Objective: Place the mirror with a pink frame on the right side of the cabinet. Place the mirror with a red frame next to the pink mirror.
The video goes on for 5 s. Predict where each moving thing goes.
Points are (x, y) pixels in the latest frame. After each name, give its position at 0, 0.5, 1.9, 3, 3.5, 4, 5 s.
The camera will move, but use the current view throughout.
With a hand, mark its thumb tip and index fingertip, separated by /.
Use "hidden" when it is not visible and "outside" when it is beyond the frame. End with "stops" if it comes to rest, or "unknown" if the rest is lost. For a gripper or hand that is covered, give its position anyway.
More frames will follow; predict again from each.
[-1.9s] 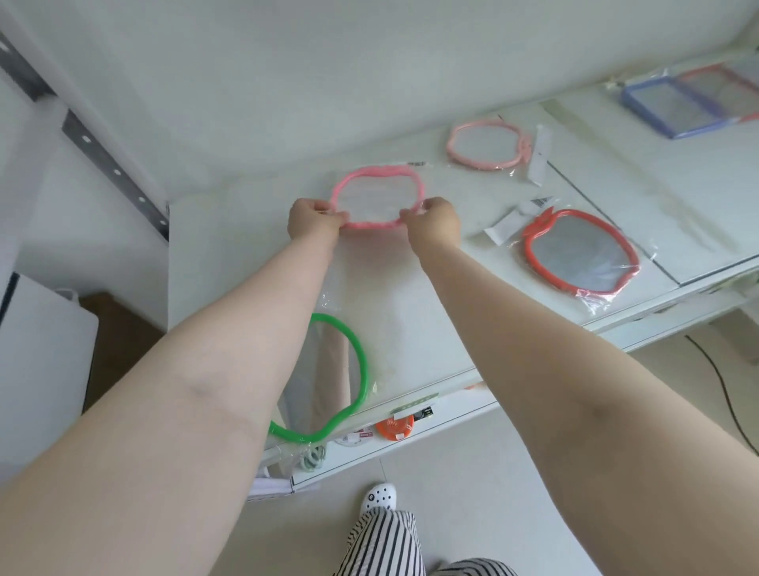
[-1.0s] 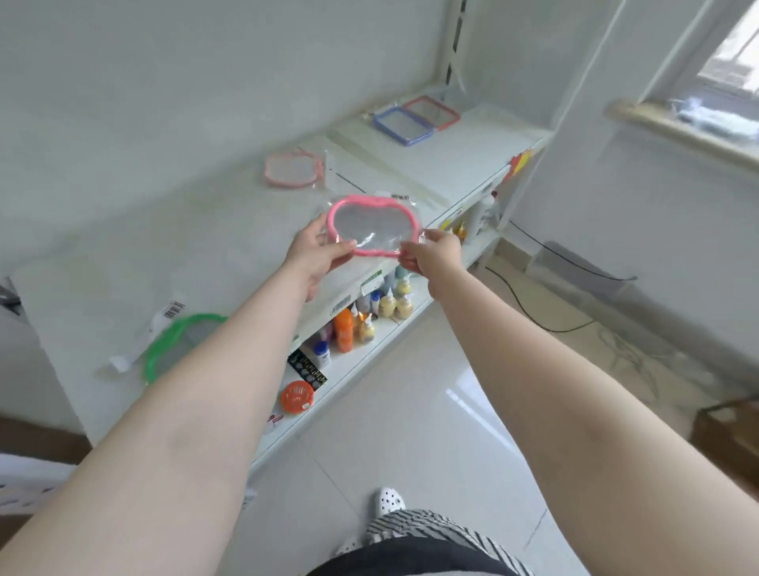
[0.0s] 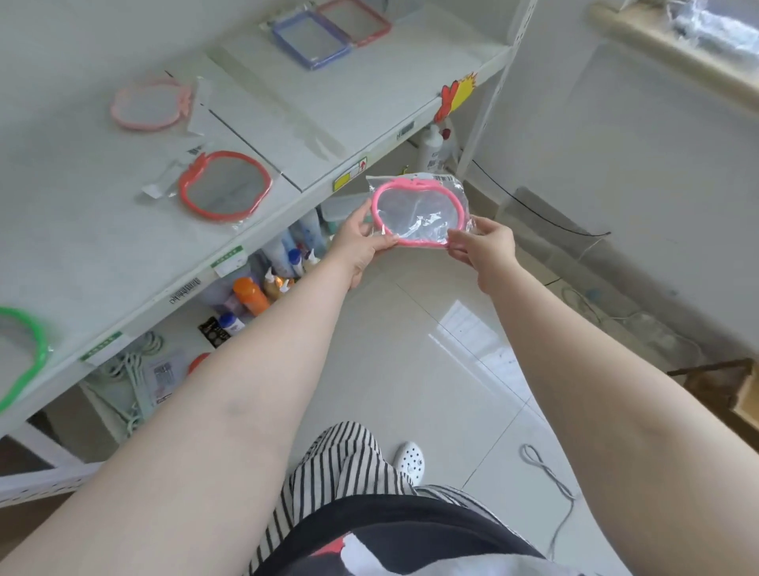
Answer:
hot pink apple-shaped mirror: (419, 213) (449, 113) (442, 46) (446, 38) stops
left hand: (398, 246)/(376, 203) (433, 124)/(418, 90) (451, 53)/(436, 34) (454, 35)/(434, 19) (446, 58)/(421, 38) (372, 141)/(347, 118) (218, 223)/(181, 216)
right hand: (447, 238)/(464, 223) (476, 127)/(491, 122) (477, 35)/(471, 25) (481, 28)/(482, 19) (468, 50)/(458, 35) (410, 118)/(397, 105) (255, 171)/(244, 154)

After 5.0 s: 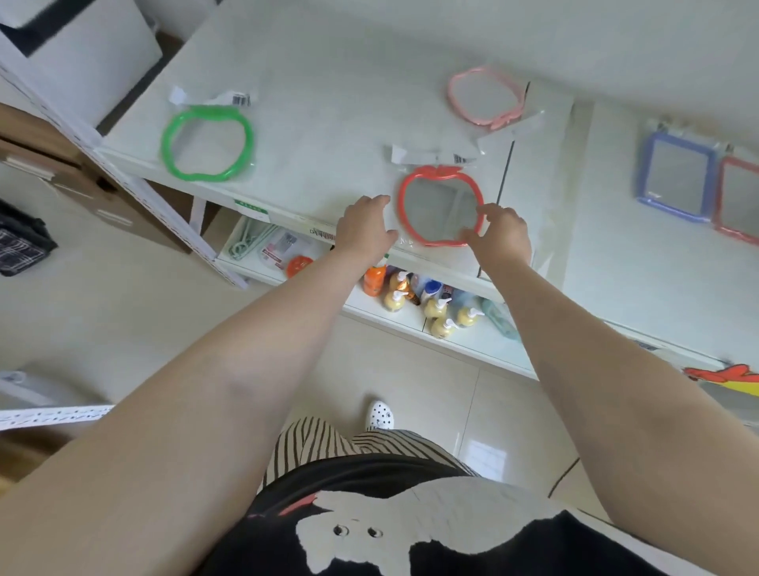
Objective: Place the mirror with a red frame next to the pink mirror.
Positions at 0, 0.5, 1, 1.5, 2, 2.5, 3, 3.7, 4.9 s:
red apple-shaped mirror: (440, 207) (439, 212) (455, 231) (579, 379) (678, 466) outside outside (711, 290) (719, 294)
left hand: (393, 229)/(383, 196) (404, 204)/(396, 198) (407, 212)/(414, 203) (547, 337)/(563, 330) (663, 440)/(675, 426) outside outside (711, 272)/(693, 249) (753, 323)/(753, 267)
right hand: (467, 228)/(480, 206) (460, 223)/(471, 213) (455, 258)/(485, 264) (583, 441)/(611, 450) (712, 565)/(737, 562) outside outside outside outside

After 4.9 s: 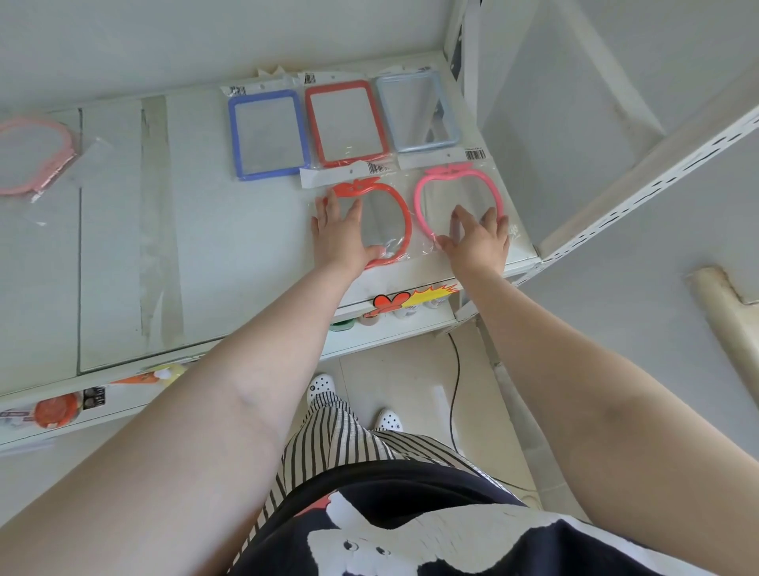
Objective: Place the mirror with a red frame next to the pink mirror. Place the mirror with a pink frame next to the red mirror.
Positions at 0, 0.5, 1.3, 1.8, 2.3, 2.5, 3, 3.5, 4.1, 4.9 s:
pale pink apple-shaped mirror: (28, 156) (28, 156) (28, 156) (28, 156) (28, 156) (28, 156) (28, 156) (28, 156) (26, 155) outside
left hand: (381, 245)/(355, 193) (349, 235)/(340, 200) (29, 395)/(32, 352) outside outside outside outside outside outside outside
right hand: (446, 234)/(458, 214) (403, 228)/(410, 202) (123, 356)/(133, 319) outside outside outside outside outside (15, 189)/(65, 197) outside

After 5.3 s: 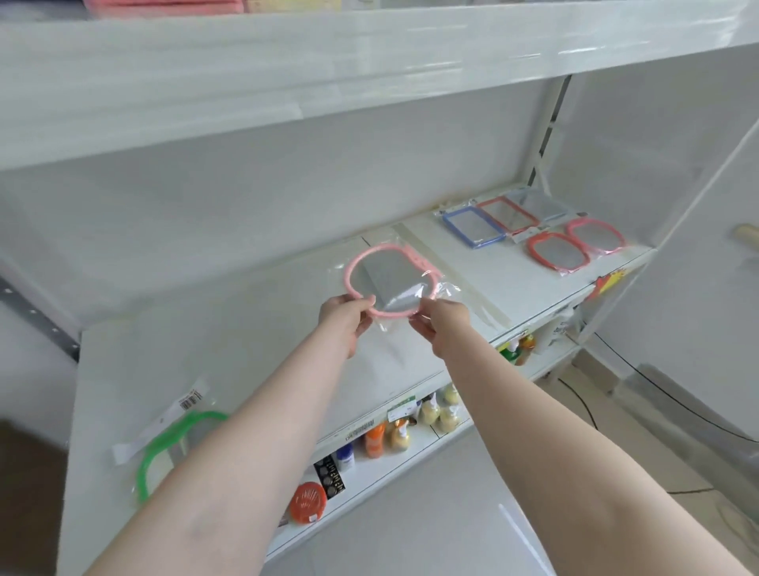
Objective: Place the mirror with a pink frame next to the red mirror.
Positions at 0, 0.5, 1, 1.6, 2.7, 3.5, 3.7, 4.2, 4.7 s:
pale pink apple-shaped mirror: (391, 280) (420, 389) (513, 370) (549, 336) (517, 274) stops
left hand: (375, 299)/(365, 297) (377, 392)/(385, 369) (490, 376)/(477, 340) (520, 331)/(508, 303) (497, 271)/(486, 254) (512, 274)/(483, 249) (514, 276)/(485, 250) (514, 271)/(485, 248) (492, 289)/(477, 274)
right hand: (416, 307)/(417, 304) (463, 387)/(456, 389) (565, 399)/(565, 383) (607, 352)/(597, 334) (558, 273)/(555, 268) (545, 273)/(566, 272) (546, 275)/(568, 273) (550, 272)/(571, 271) (521, 285)/(514, 269)

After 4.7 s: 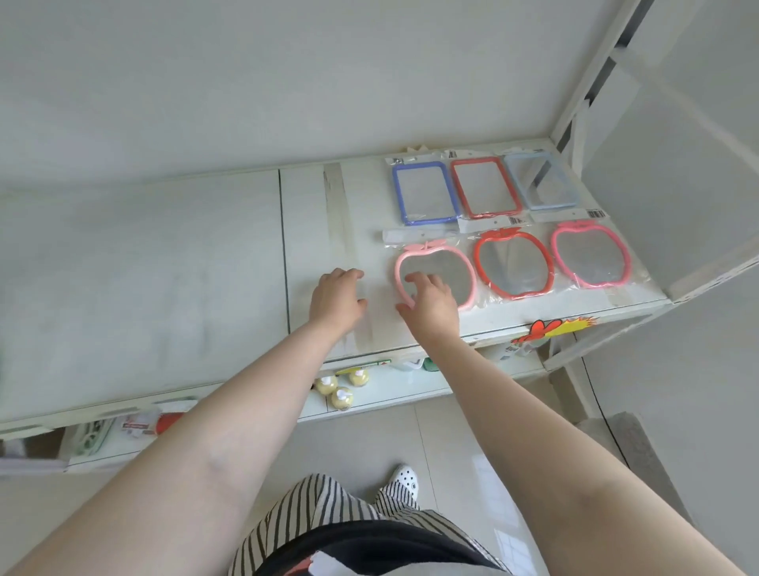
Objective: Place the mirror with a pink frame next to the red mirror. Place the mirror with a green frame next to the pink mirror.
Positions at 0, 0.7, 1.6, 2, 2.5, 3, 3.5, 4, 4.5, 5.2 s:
green apple-shaped mirror: outside outside outside outside outside (86, 423) (226, 450) (317, 352) (348, 304) (352, 294)
left hand: (360, 297)/(358, 269) (47, 477)/(58, 434) outside outside outside (6, 413)/(24, 392) (158, 431)/(148, 431) (264, 331)/(272, 316) (307, 287)/(311, 276) (317, 277)/(312, 269)
right hand: (400, 304)/(408, 278) (163, 444)/(174, 402) outside/(7, 357) outside outside (74, 493)/(110, 485) (249, 513)/(262, 510) (339, 395)/(352, 395) (385, 333)/(381, 334) (392, 310)/(400, 310)

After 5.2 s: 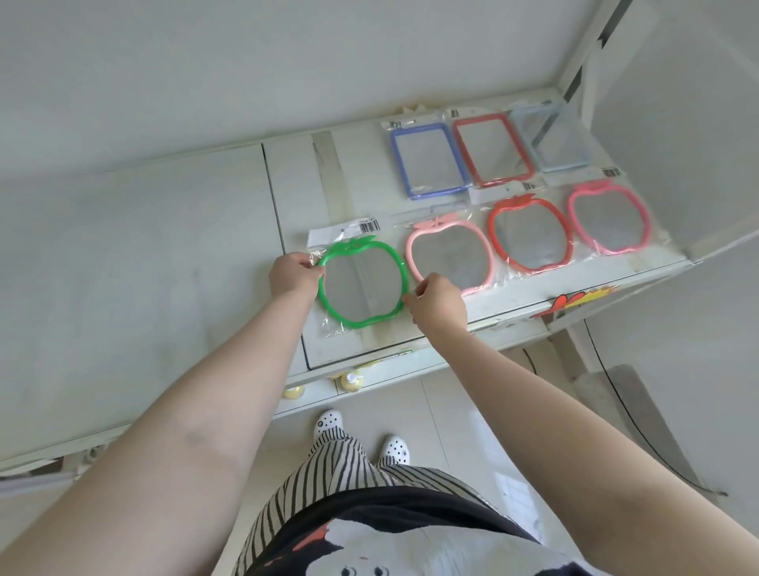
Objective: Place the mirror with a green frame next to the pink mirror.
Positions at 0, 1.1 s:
left hand: (323, 268)/(316, 259) (389, 299)/(336, 248)
right hand: (410, 298)/(418, 297) (418, 286)/(438, 265)

